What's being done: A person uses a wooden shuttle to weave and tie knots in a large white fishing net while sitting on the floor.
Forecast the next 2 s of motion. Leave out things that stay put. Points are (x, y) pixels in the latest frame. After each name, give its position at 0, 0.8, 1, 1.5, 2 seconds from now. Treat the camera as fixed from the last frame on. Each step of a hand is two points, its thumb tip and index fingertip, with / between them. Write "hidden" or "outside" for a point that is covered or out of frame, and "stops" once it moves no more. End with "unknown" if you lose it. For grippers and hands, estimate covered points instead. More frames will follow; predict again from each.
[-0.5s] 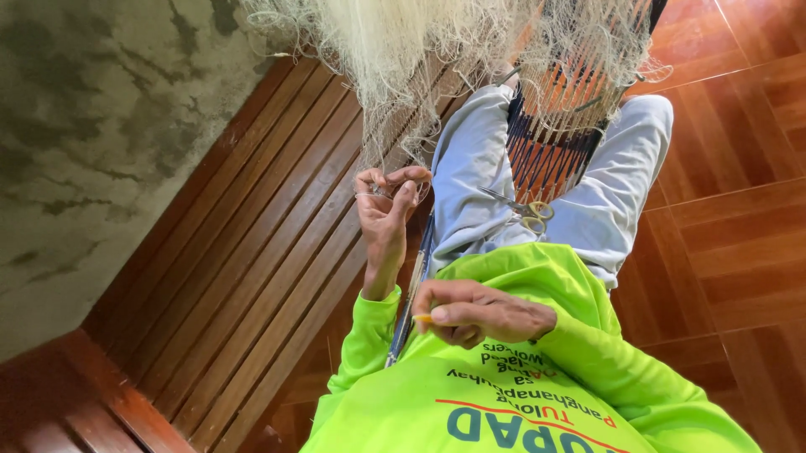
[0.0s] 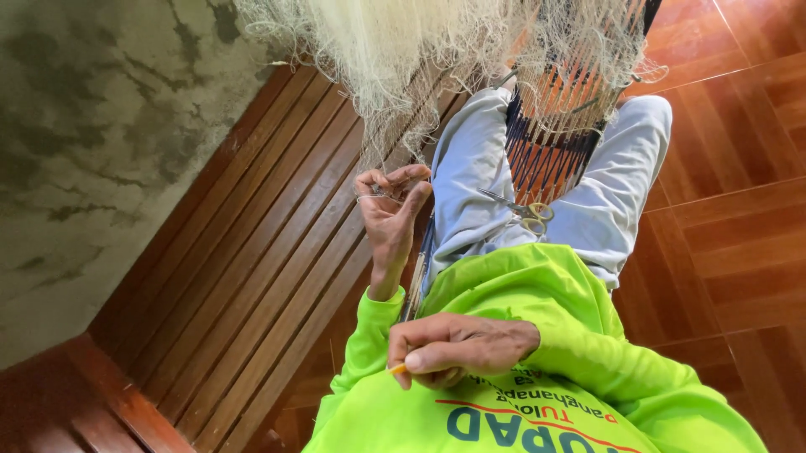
small yellow netting shuttle: (399, 369) (432, 182) (423, 174) (470, 172) hidden
white fishing net: (409, 57) (410, 40) stops
left hand: (426, 185)/(386, 181) (391, 181)/(389, 188) (388, 180)/(393, 186) stops
right hand: (416, 360)/(405, 385) (459, 184)/(459, 183) (443, 170)/(445, 172) (455, 177)/(453, 183) (457, 197)/(457, 196)

